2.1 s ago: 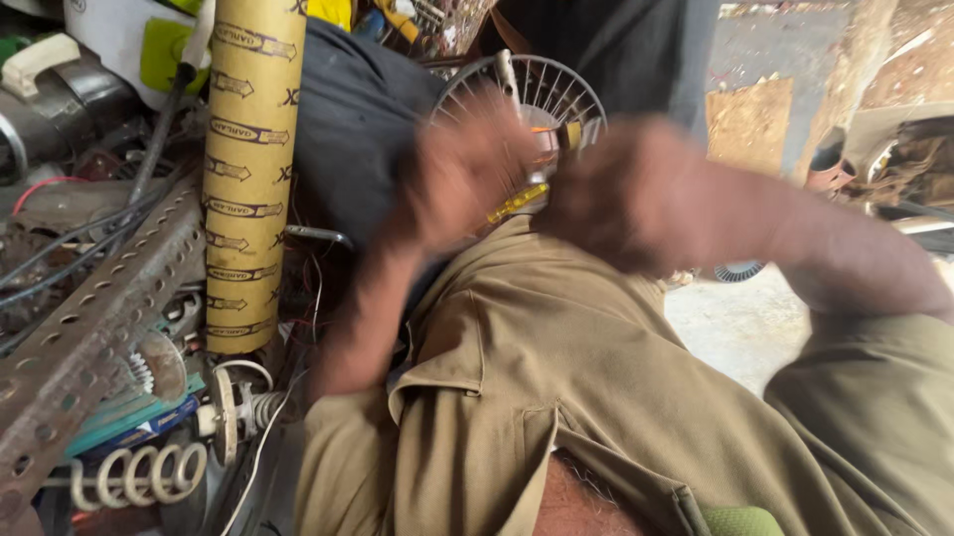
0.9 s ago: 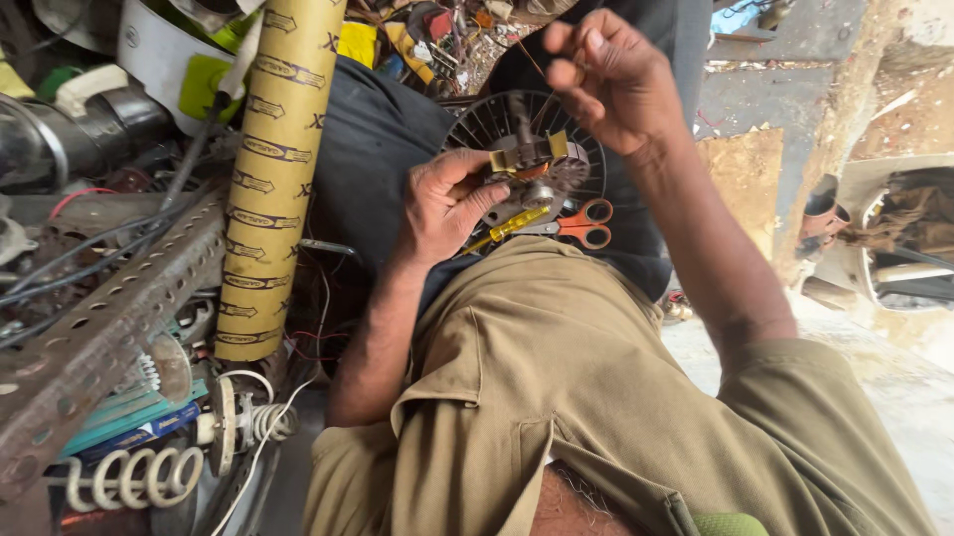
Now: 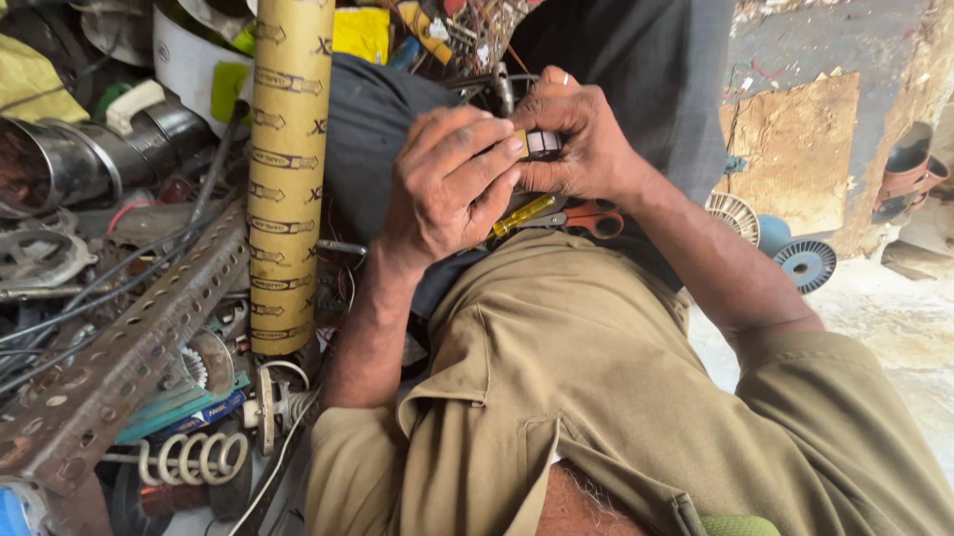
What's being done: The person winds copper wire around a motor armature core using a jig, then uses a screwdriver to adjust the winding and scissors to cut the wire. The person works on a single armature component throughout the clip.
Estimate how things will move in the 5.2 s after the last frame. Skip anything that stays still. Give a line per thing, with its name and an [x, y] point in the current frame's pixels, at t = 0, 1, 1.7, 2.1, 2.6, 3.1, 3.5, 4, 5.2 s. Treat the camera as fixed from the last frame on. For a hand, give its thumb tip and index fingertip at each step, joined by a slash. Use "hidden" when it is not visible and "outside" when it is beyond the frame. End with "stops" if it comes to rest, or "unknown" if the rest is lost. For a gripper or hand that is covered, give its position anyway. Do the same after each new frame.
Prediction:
motor armature core with shaft: [534, 143] [515, 156] stops
orange-handled scissors: [575, 220] [573, 231] [495, 262] [490, 259] [497, 257] [498, 253] [501, 256] [506, 270] [518, 251]
yellow printed insulation paper sheet: hidden [401, 38] [470, 147] [478, 144] [492, 161] [499, 172] [534, 178] [552, 203] [507, 154]
small yellow paper strip: hidden hidden hidden hidden hidden hidden hidden [451, 234] [424, 202]
left hand: [517, 166]/[520, 143] [381, 16]/[368, 4] [406, 205]/[384, 170] [419, 200]/[392, 169] [430, 209]/[409, 184] [445, 225]/[426, 192] [451, 219]/[444, 206] [489, 233]/[476, 217] [459, 191]/[456, 192]
right hand: [513, 188]/[511, 136] [619, 260]/[581, 232] [527, 305]/[480, 242] [520, 305]/[475, 241] [522, 297]/[481, 240] [517, 290]/[480, 236] [520, 290]/[485, 229] [516, 288]/[487, 247] [541, 292]/[505, 235]

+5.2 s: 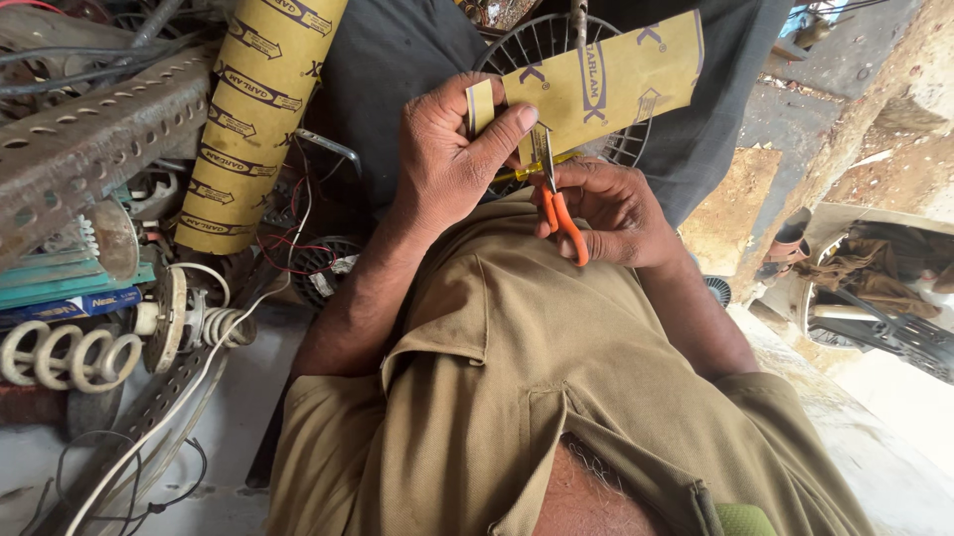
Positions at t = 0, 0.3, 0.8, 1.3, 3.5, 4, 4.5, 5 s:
black ribbed spool jig: [596, 149] [596, 149] [596, 149] [596, 149] [596, 149] [596, 149] [623, 50] [630, 22]
orange-handled scissors: [555, 199] [552, 200] [561, 193] [557, 198] [564, 181] [606, 168] stops
yellow printed insulation paper sheet: [599, 83] [599, 78] [646, 87] [692, 114] hidden hidden hidden hidden
small yellow paper strip: [480, 107] [482, 104] [500, 122] [490, 115] hidden hidden outside outside
left hand: [528, 108]/[521, 109] [532, 104]/[522, 106] [547, 126]/[542, 109] [545, 112]/[545, 96] unknown
right hand: [564, 250]/[542, 179] [560, 245]/[543, 180] [568, 240]/[552, 177] [560, 240]/[553, 170] [611, 219]/[589, 189] [655, 130]/[682, 111] [667, 93]/[713, 40] outside

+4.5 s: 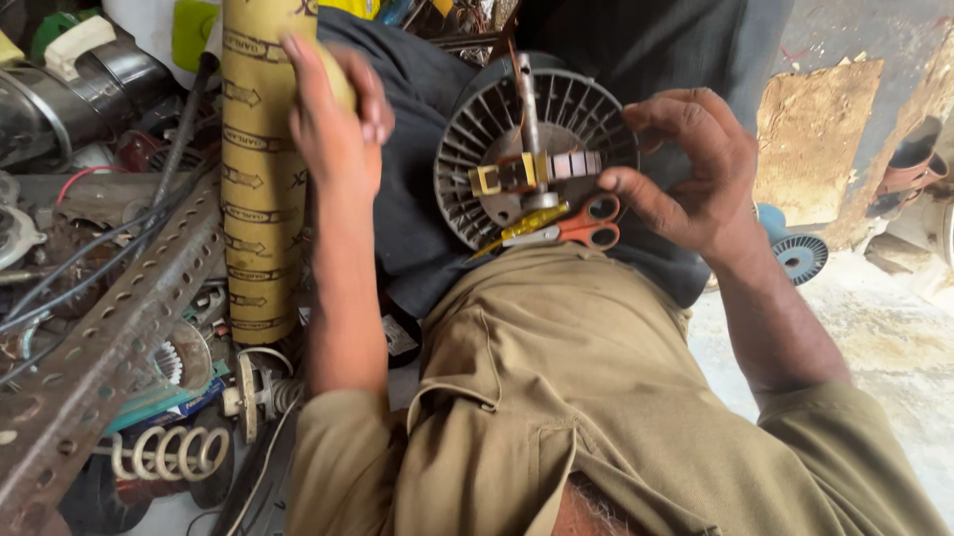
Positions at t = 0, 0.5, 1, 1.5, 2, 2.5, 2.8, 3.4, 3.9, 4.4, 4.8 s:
motor armature core with shaft: [535, 171] [535, 171] [602, 95] [622, 74] [596, 71] [602, 59] [604, 114] [633, 179] [764, 258] stops
black ribbed spool jig: [537, 156] [548, 111] [574, 27] [568, 32] [551, 40] [553, 60] [568, 100] [612, 185] [693, 206] stops
small yellow paper strip: [340, 82] [427, 73] hidden hidden hidden hidden hidden [601, 255] [634, 308] hidden hidden
small yellow paper strip: hidden hidden hidden hidden hidden hidden hidden [680, 236] [705, 303] [747, 235] [676, 249]
left hand: [293, 50]/[360, 89] [443, 65]/[445, 111] outside outside outside outside outside [657, 252]/[663, 259] [664, 314]/[686, 322] [619, 307]/[619, 260] [655, 264]/[650, 254]
right hand: [598, 177]/[633, 116] [616, 67]/[639, 36] outside outside/[622, 3] [569, 20]/[590, 24] [578, 23]/[594, 37] [581, 30]/[613, 49] [605, 85]/[602, 92] [746, 306]/[756, 258] [755, 248]/[752, 235] [718, 260]/[716, 243]

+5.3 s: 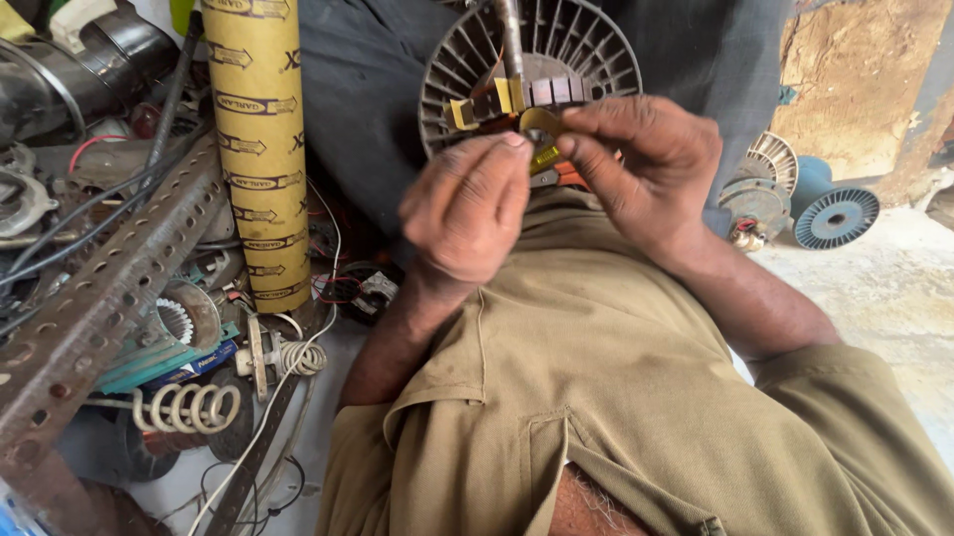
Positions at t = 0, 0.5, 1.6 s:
small yellow paper strip: [540, 122] [535, 124] [538, 96]
left hand: [522, 148]/[509, 136] [540, 154]/[524, 131] [528, 123]/[471, 45]
right hand: [566, 141]/[574, 120] [553, 141]/[563, 109] [541, 137]/[572, 38]

